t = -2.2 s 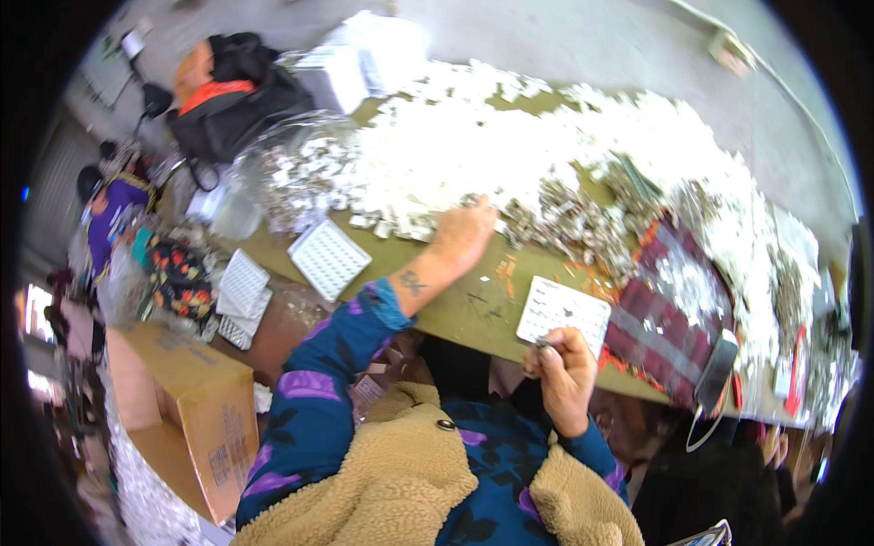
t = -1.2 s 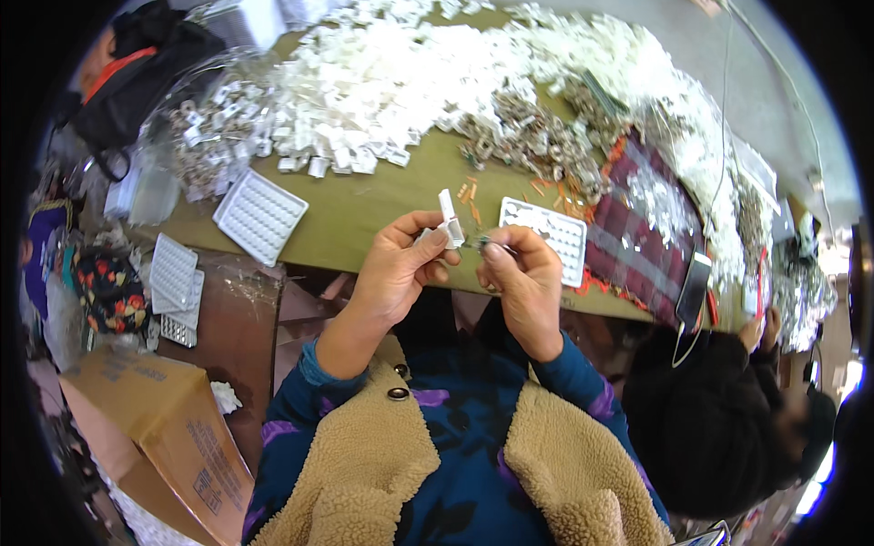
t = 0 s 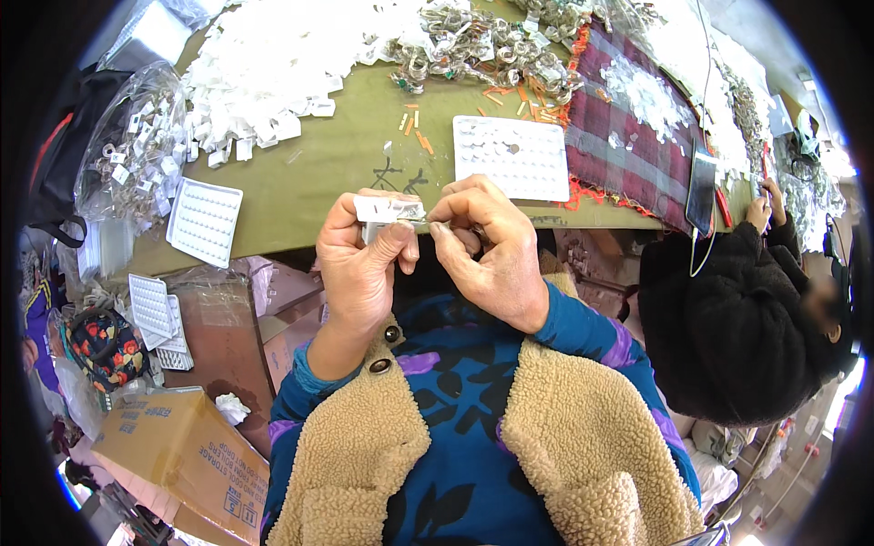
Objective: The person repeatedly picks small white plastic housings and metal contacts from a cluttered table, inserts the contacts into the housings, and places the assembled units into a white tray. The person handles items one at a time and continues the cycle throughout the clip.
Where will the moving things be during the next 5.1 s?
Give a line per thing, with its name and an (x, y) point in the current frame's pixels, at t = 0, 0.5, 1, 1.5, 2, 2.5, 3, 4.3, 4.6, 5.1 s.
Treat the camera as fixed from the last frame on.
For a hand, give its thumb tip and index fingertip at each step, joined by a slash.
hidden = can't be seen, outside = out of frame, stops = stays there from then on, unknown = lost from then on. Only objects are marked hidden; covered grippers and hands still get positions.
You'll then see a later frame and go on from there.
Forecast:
white hinged plastic housing: (389, 210) (389, 221) (424, 219) (439, 201) (432, 185) (433, 188) (432, 209) (410, 191) (415, 190) (422, 188)
coiled wire with small circuit board: (429, 222) (450, 237) (461, 237) (470, 237) (468, 217) hidden hidden (461, 228) (463, 223) hidden
left hand: (405, 223)/(390, 210) (392, 234)/(396, 212) (419, 238)/(424, 226) (426, 214)/(437, 205) (415, 198)/(431, 186) (412, 202)/(431, 184) (416, 228)/(431, 212) (406, 198)/(420, 190) (411, 195)/(427, 185) (406, 211)/(422, 199)
right hand: (441, 231)/(441, 219) (425, 243)/(429, 239) (441, 241)/(450, 232) (534, 159)/(536, 147) (529, 142)/(526, 130) (475, 201)/(473, 188) (446, 236)/(436, 223) (512, 155)/(508, 134) (509, 152)/(508, 139) (435, 218)/(432, 197)

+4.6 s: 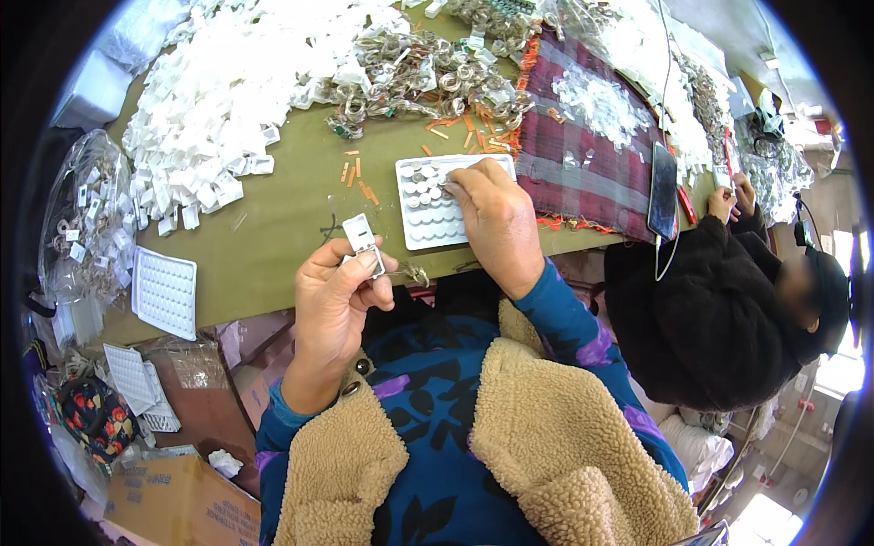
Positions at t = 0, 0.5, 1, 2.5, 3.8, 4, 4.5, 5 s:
white hinged plastic housing: (365, 246) (371, 242) (341, 250) (388, 278) (367, 293) (351, 289) (276, 282) (258, 267)
coiled wire with small circuit board: (417, 274) hidden hidden (426, 296) hidden hidden (296, 266) hidden
left hand: (361, 253)/(376, 238) (358, 269)/(373, 253) (328, 263)/(346, 260) (364, 268)/(386, 259) (346, 289)/(365, 267) (338, 284)/(355, 262) (255, 250)/(275, 247) (269, 236)/(277, 218)
right hand: (459, 187)/(456, 174) (387, 275)/(381, 257) (347, 313)/(344, 277) (596, 160)/(594, 151) (390, 291)/(385, 283) (369, 292)/(367, 284) (288, 172)/(288, 159) (336, 194)/(337, 183)

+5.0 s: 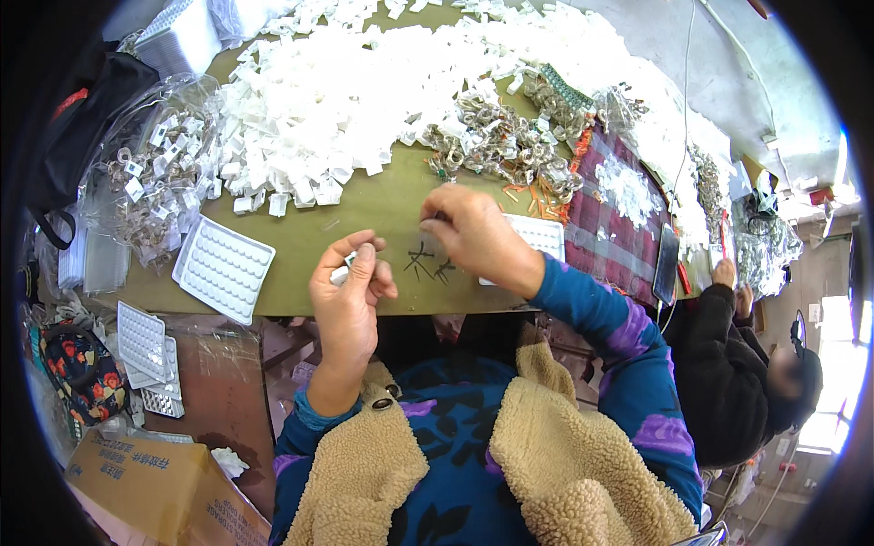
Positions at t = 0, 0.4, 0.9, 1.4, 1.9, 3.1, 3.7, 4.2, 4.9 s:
white hinged plastic housing: (343, 270) (345, 273) (352, 276) (366, 275) (355, 273) (418, 347) (405, 330) stops
white hinged plastic housing: hidden (433, 208) (401, 227) (398, 250) (380, 240) (451, 321) (434, 306) (434, 302) (429, 309)
coiled wire with small circuit board: hidden hidden (447, 173) (442, 169) (434, 203) (495, 270) (502, 353) (466, 323) (474, 325)
left hand: (365, 245)/(370, 232) (371, 249)/(372, 244) (380, 251)/(392, 248) (391, 261)/(406, 246) (381, 250)/(391, 230) (461, 334)/(457, 305) (435, 319)/(439, 295) (429, 310)/(438, 303) (449, 318)/(436, 296)
right hand: (426, 226)/(427, 217) (453, 220)/(454, 214) (430, 252)/(430, 246) (448, 190)/(452, 174) (451, 208)/(455, 196) (504, 268)/(477, 263) (480, 322)/(477, 316) (458, 335)/(462, 315) (468, 333)/(471, 318)

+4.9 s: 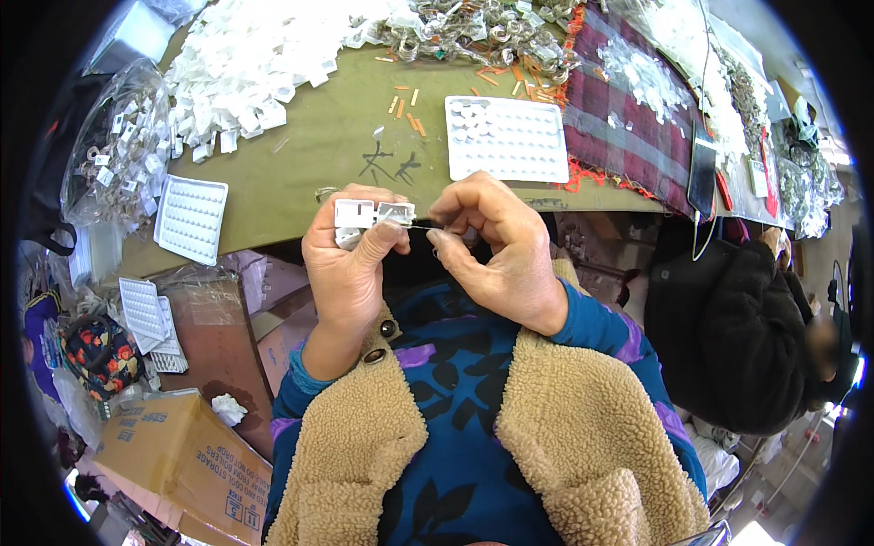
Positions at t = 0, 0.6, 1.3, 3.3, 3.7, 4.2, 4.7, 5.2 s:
white hinged plastic housing: (347, 238) (356, 257) (385, 248) (366, 210) (370, 212) (370, 233) (359, 219) (364, 208)
white hinged plastic housing: (374, 214) (387, 231) (426, 212) (408, 177) (412, 175) (417, 195) (399, 191) (402, 184)
coiled wire with small circuit board: (421, 227) (430, 239) hidden (435, 193) (437, 187) (437, 230) (435, 216) (438, 197)
left hand: (397, 221)/(385, 198) (410, 241)/(398, 222) (427, 234)/(432, 222) (390, 193)/(406, 175) (394, 192)/(409, 175) (396, 213)/(412, 197) (397, 206)/(406, 196) (401, 192)/(412, 182)
right hand: (435, 241)/(433, 221) (432, 239)/(437, 229) (443, 237)/(452, 229) (506, 119)/(492, 104) (469, 182)/(465, 168) (444, 211)/(431, 175) (495, 150)/(495, 130) (491, 129)/(493, 117)

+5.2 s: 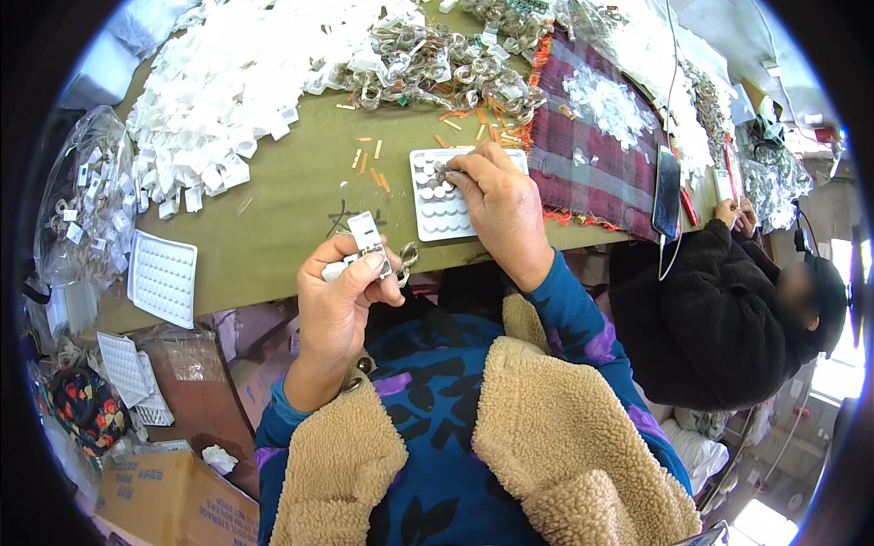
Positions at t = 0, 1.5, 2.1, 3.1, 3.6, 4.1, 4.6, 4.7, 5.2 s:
white hinged plastic housing: (335, 270) (350, 308) hidden hidden (332, 304) (349, 282) hidden hidden hidden
white hinged plastic housing: (370, 244) (388, 303) (400, 283) (371, 241) (378, 288) (390, 265) hidden hidden hidden
coiled wire with small circuit board: (407, 262) (411, 334) hidden (401, 258) hidden hidden hidden hidden hidden
left hand: (369, 253)/(380, 240) (355, 298)/(390, 288) (370, 262)/(395, 278) (348, 241)/(367, 223) (351, 288)/(372, 262) (378, 264)/(381, 247) (71, 166)/(63, 167) unknown
right hand: (456, 176)/(457, 164) (393, 320)/(388, 293) (409, 304)/(426, 292) (578, 165)/(572, 165) (400, 277)/(400, 270) (411, 261)/(398, 251) (468, 252)/(459, 241) (466, 261)/(457, 248) (451, 273)/(446, 260)

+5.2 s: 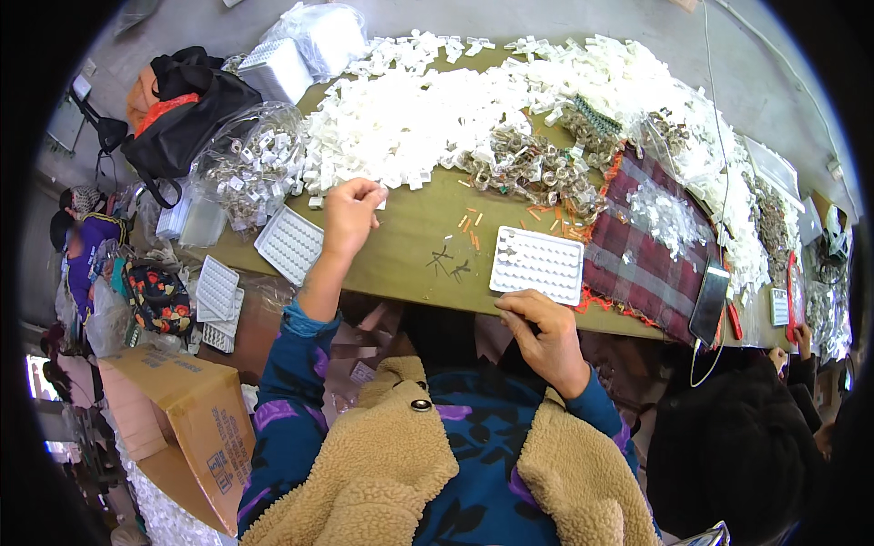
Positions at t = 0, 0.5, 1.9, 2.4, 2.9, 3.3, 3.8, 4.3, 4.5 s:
white hinged plastic housing: (378, 199) (468, 251) (450, 246) (430, 249) (431, 294) (473, 331) (473, 327) (454, 300) (455, 301)
coiled wire with small circuit board: hidden hidden (483, 228) (455, 264) (473, 311) (464, 295) (502, 299) (497, 344) (483, 346)
tangled bunch of wire coils: hidden hidden (505, 207) (481, 209) stops
left hand: (387, 192)/(382, 197) (459, 274)/(460, 273) (438, 252)/(455, 249) (425, 255)/(441, 251) (433, 305)/(445, 288) (471, 338)/(471, 321) (472, 344)/(476, 324) (453, 316)/(460, 294) (455, 318)/(463, 297)
right hand: (504, 316)/(503, 305) (484, 267)/(478, 262) (483, 232)/(483, 231) (499, 191)/(501, 189) (489, 316)/(487, 300) (486, 314)/(482, 302) (507, 299)/(503, 295) (498, 315)/(496, 311) (476, 318)/(474, 314)

